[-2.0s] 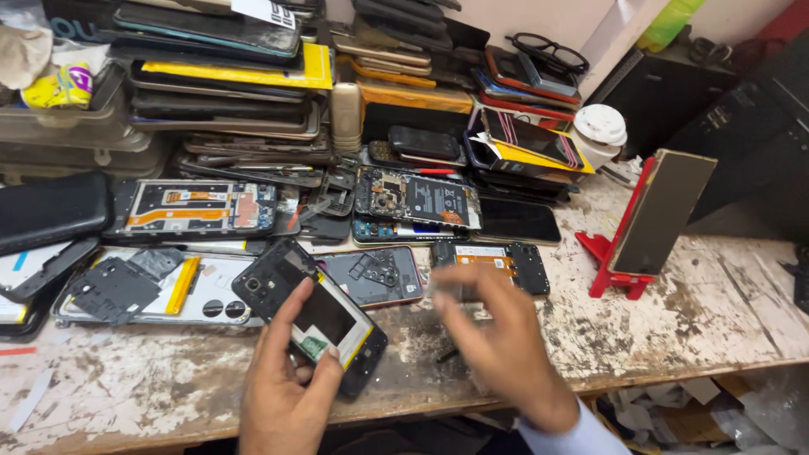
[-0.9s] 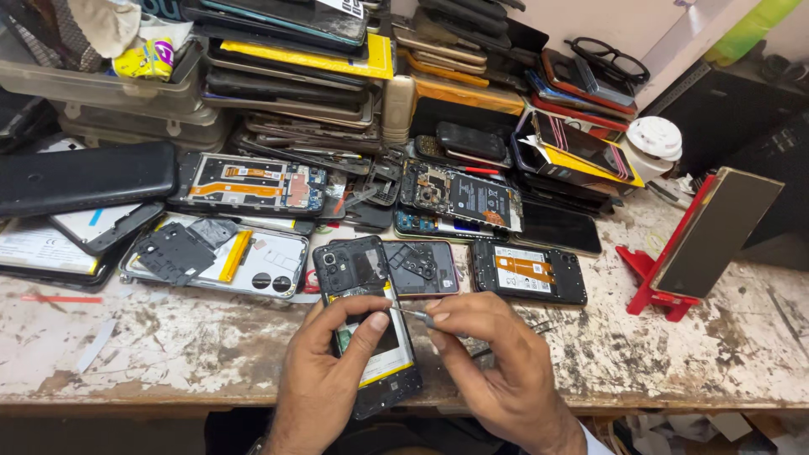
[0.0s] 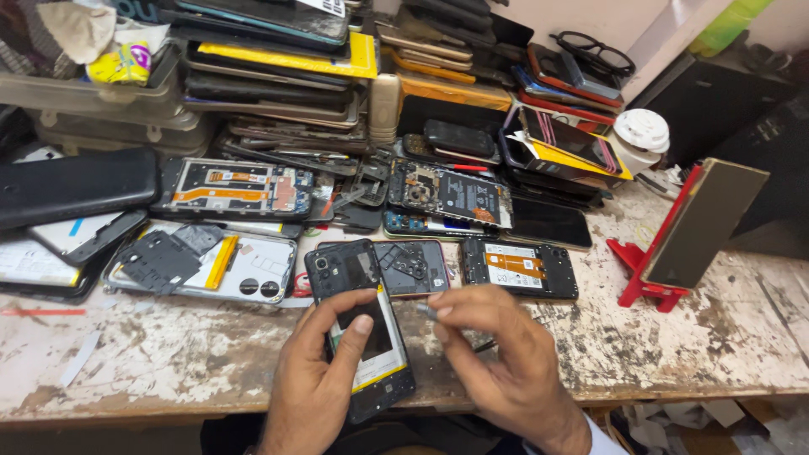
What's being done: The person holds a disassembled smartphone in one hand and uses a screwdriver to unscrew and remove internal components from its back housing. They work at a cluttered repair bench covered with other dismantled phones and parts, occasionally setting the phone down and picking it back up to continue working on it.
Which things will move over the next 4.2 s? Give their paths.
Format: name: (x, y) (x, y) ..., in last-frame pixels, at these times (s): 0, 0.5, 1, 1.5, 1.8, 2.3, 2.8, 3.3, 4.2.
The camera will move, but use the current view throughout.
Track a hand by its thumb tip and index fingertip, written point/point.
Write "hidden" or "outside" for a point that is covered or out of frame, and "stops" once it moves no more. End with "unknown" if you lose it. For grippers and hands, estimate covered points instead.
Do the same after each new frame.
black smartphone with back cover removed: (360, 329) (368, 347) (369, 347) (368, 350) (368, 353) (363, 351) (366, 351) (365, 347) (328, 335)
small silver screwdriver: (437, 315) (426, 276) (418, 273) (411, 271) (423, 263) (416, 270) (423, 258) (409, 268) (447, 241)
left hand: (366, 322)/(370, 301) (375, 349)/(379, 313) (376, 350)/(381, 318) (376, 353)/(383, 321) (375, 353)/(380, 321) (372, 353)/(380, 321) (371, 352)/(377, 320) (372, 348)/(377, 318) (331, 335)/(315, 295)
right hand: (437, 332)/(445, 311) (428, 296)/(430, 275) (424, 297)/(421, 280) (420, 294)/(407, 257) (422, 286)/(409, 255) (418, 276)/(410, 245) (406, 271)/(405, 244) (420, 284)/(411, 260) (440, 243)/(438, 231)

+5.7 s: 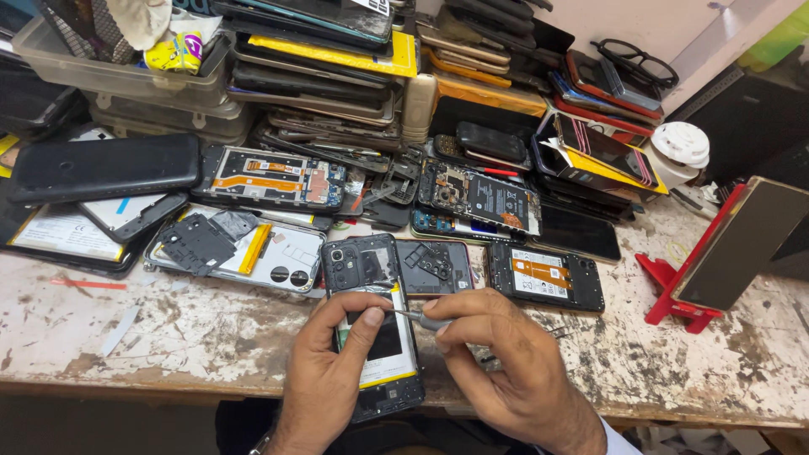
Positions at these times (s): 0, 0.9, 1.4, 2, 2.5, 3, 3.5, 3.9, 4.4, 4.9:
black smartphone with back cover removed: (372, 327) (360, 322) (357, 306) (357, 309) (356, 310) (355, 309) (358, 309) (360, 309) (360, 310) (350, 317)
small silver screwdriver: (436, 322) (528, 348) (436, 401) (414, 395) (414, 388) (422, 389) (422, 386) (422, 385) (419, 394) (502, 286)
left hand: (378, 315)/(385, 308) (346, 302)/(352, 252) (380, 313)/(350, 244) (380, 317)/(346, 245) (378, 318)/(345, 247) (381, 318)/(348, 247) (382, 316)/(348, 247) (382, 317)/(352, 250) (383, 318)/(349, 249) (370, 315)/(344, 255)
right hand: (443, 348)/(445, 332) (534, 365)/(559, 355) (443, 419)/(454, 404) (425, 420)/(420, 396) (410, 414)/(404, 372) (435, 413)/(443, 377) (429, 415)/(445, 387) (427, 413)/(448, 387) (426, 418)/(429, 380) (491, 298)/(492, 282)

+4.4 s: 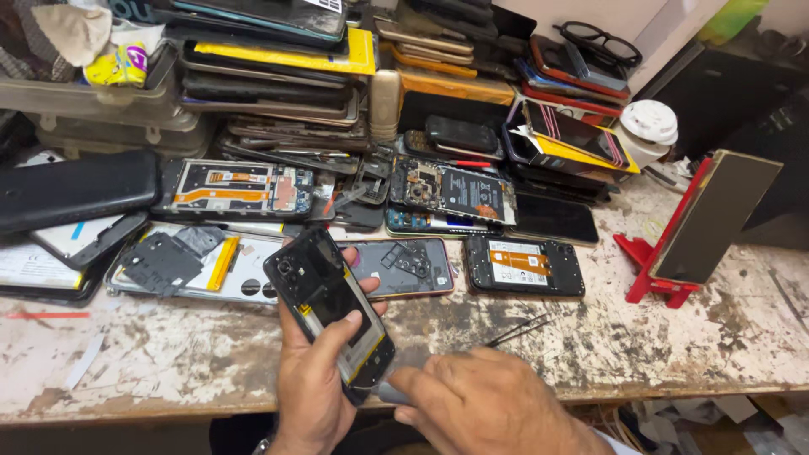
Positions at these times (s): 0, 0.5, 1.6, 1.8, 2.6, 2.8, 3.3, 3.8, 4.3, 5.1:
black smartphone with back cover removed: (330, 312) (319, 320) (378, 326) (379, 329) (378, 329) (379, 329) (377, 321) (422, 211) (395, 210) (376, 304)
small silver screwdriver: (396, 393) (475, 275) (467, 285) (450, 298) (450, 301) (452, 301) (510, 280) (589, 302) (567, 298) (519, 320)
left hand: (355, 318)/(315, 250) (339, 316)/(310, 256) (385, 300)/(386, 277) (387, 301)/(394, 287) (385, 302)/(393, 295) (385, 302)/(393, 295) (389, 294)/(396, 290) (407, 265)/(408, 256) (415, 254)/(404, 250) (380, 315)/(326, 231)
right hand: (405, 417)/(406, 377) (464, 288)/(465, 271) (469, 296)/(471, 274) (453, 311)/(457, 291) (452, 315)/(455, 294) (454, 316)/(454, 295) (515, 294)/(520, 273) (596, 316)/(603, 293) (573, 309)/(583, 286) (530, 341)/(539, 317)

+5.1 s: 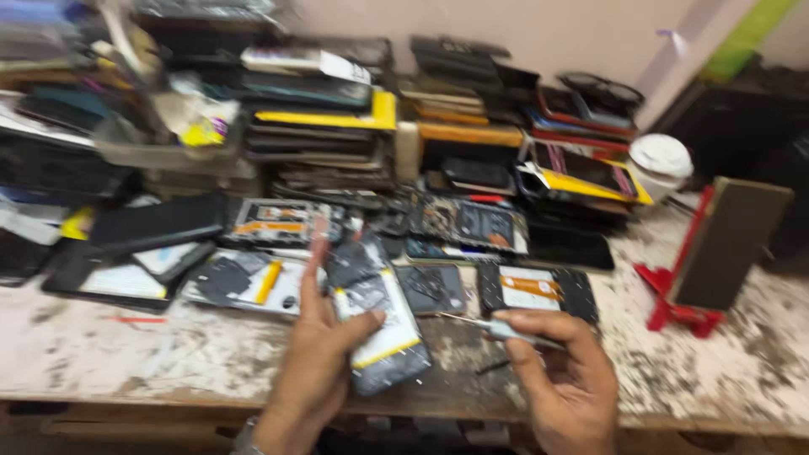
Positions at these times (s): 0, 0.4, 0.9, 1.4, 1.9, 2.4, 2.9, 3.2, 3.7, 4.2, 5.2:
black smartphone with back cover removed: (374, 312) (345, 297) (348, 302) (345, 301) (342, 298) (348, 301) (348, 301) (346, 300) (360, 301) (358, 296) (339, 295)
small silver screwdriver: (506, 331) (489, 350) (440, 383) (436, 384) (433, 383) (428, 391) (428, 392) (425, 392) (449, 384) (449, 367) (419, 378)
left hand: (376, 321)/(336, 250) (341, 301)/(325, 236) (348, 292)/(327, 238) (345, 290)/(320, 234) (345, 285)/(325, 237) (360, 292)/(319, 234) (357, 289)/(334, 241) (357, 288)/(316, 230) (369, 286)/(356, 248) (365, 282)/(342, 238) (352, 289)/(325, 237)
right hand: (517, 351)/(524, 328) (497, 366)/(502, 345) (451, 399)/(452, 380) (447, 399)/(448, 380) (444, 400)/(443, 382) (449, 419)/(433, 402) (449, 418)/(435, 402) (444, 418)/(430, 401) (471, 405)/(467, 375) (466, 393)/(461, 356) (434, 405)/(423, 371)

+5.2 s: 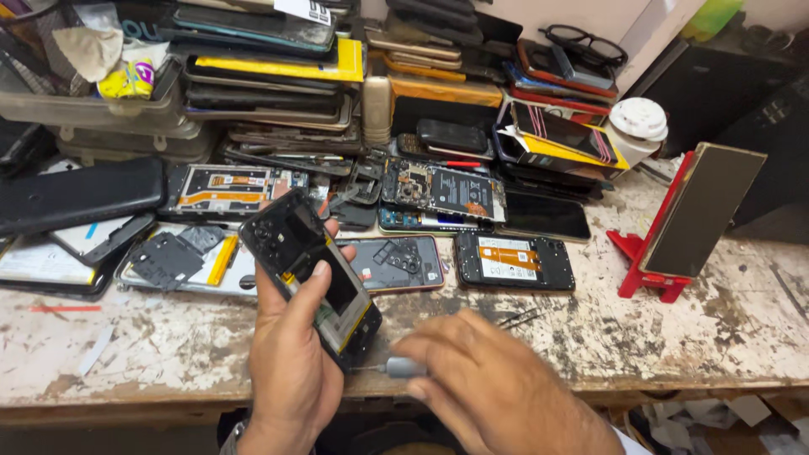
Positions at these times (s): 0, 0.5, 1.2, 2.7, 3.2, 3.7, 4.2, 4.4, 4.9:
black smartphone with back cover removed: (311, 278) (313, 278) (308, 283) (302, 280) (307, 279) (290, 284) (327, 359) (335, 358) (345, 337)
small silver screwdriver: (406, 368) (390, 370) (392, 375) (394, 366) (391, 367) (384, 372) (422, 277) (418, 275) (424, 283)
left hand: (325, 270)/(291, 211) (327, 272)/(290, 209) (323, 270)/(280, 208) (307, 269)/(282, 218) (312, 268)/(291, 217) (296, 272)/(274, 221) (316, 318)/(323, 288) (327, 329)/(304, 277) (349, 315)/(333, 278)
right hand: (422, 395)/(410, 361) (399, 395)/(390, 364) (398, 398)/(392, 362) (391, 388)/(398, 355) (395, 390)/(391, 359) (381, 395)/(388, 361) (418, 286)/(418, 269) (410, 284)/(412, 269) (416, 290)/(416, 274)

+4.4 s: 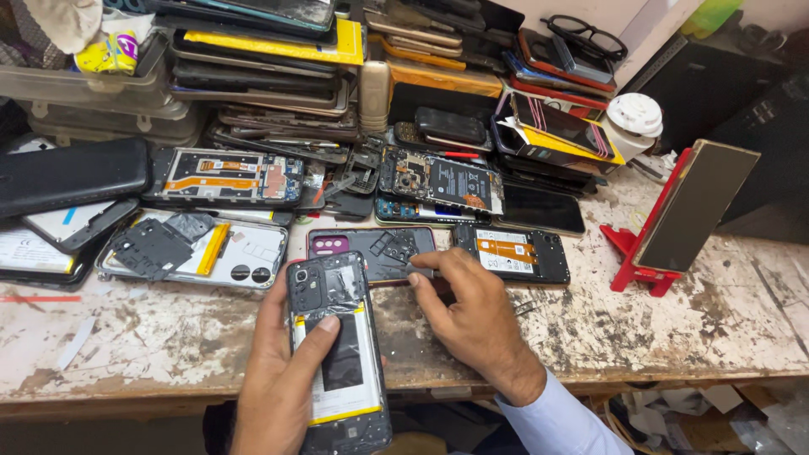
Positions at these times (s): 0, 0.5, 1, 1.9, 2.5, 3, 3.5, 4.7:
black smartphone with back cover removed: (338, 354) (348, 332) (355, 335) (363, 340) stops
small silver screwdriver: (423, 269) (430, 277) (450, 289) (438, 310) (432, 312) (432, 302) (426, 301) (415, 299)
left hand: (330, 324)/(305, 270) (353, 310)/(336, 271) (360, 312)/(363, 288) (369, 317)/(377, 307) (370, 316)/(377, 299) (373, 329)/(324, 243) (371, 332)/(321, 244) (371, 336)/(328, 251)
right hand: (415, 279)/(417, 263) (421, 285)/(421, 268) (443, 296)/(446, 278) (431, 318)/(435, 297) (429, 325)/(434, 305) (441, 321)/(440, 299) (434, 322)/(428, 301) (433, 323)/(426, 293)

